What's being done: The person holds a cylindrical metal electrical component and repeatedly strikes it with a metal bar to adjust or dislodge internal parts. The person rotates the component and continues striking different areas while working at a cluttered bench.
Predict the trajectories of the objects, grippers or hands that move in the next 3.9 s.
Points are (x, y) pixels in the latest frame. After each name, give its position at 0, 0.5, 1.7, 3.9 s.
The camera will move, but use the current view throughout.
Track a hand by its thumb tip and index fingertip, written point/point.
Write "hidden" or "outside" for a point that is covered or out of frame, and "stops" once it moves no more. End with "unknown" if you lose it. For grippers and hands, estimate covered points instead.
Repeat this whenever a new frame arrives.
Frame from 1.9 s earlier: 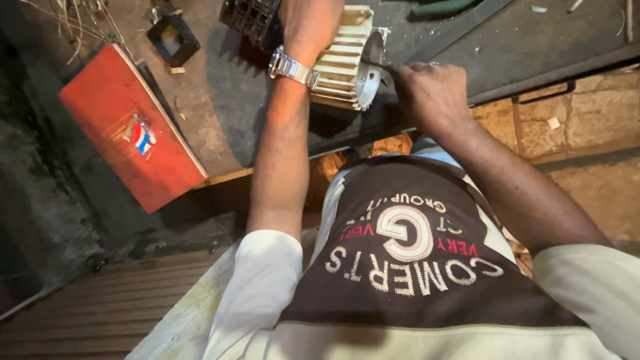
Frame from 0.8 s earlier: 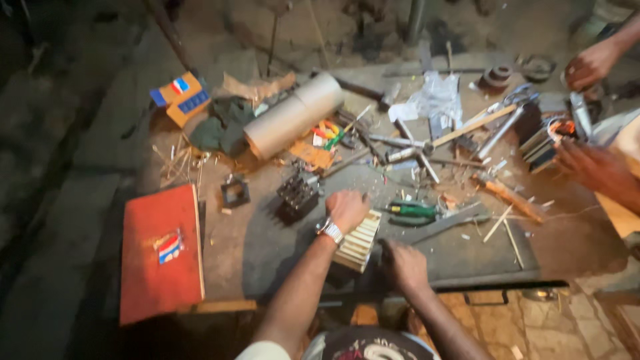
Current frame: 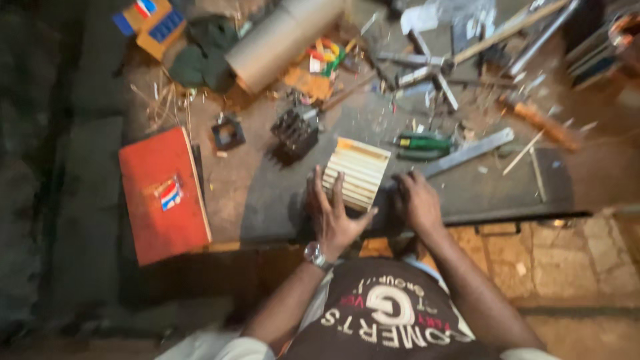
cream finned cylindrical motor housing: (356, 175) (388, 105) (408, 110) (293, 104)
dark flat metal bar: (397, 179) (419, 131) (417, 135) (308, 99)
left hand: (376, 214)/(344, 175) (398, 135)/(374, 92) (411, 79)/(411, 80) (286, 80)/(283, 88)
right hand: (393, 193)/(394, 179) (430, 149)/(427, 135) (426, 145)/(424, 136) (313, 124)/(308, 101)

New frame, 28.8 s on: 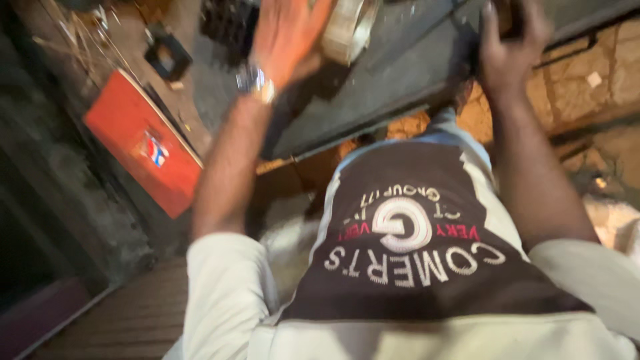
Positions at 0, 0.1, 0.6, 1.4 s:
cream finned cylindrical motor housing: hidden (324, 17) (341, 147) (332, 133)
dark flat metal bar: (503, 12) outside outside outside
right hand: (487, 17)/(506, 6) (483, 17)/(498, 4) (489, 13)/outside (490, 16)/outside

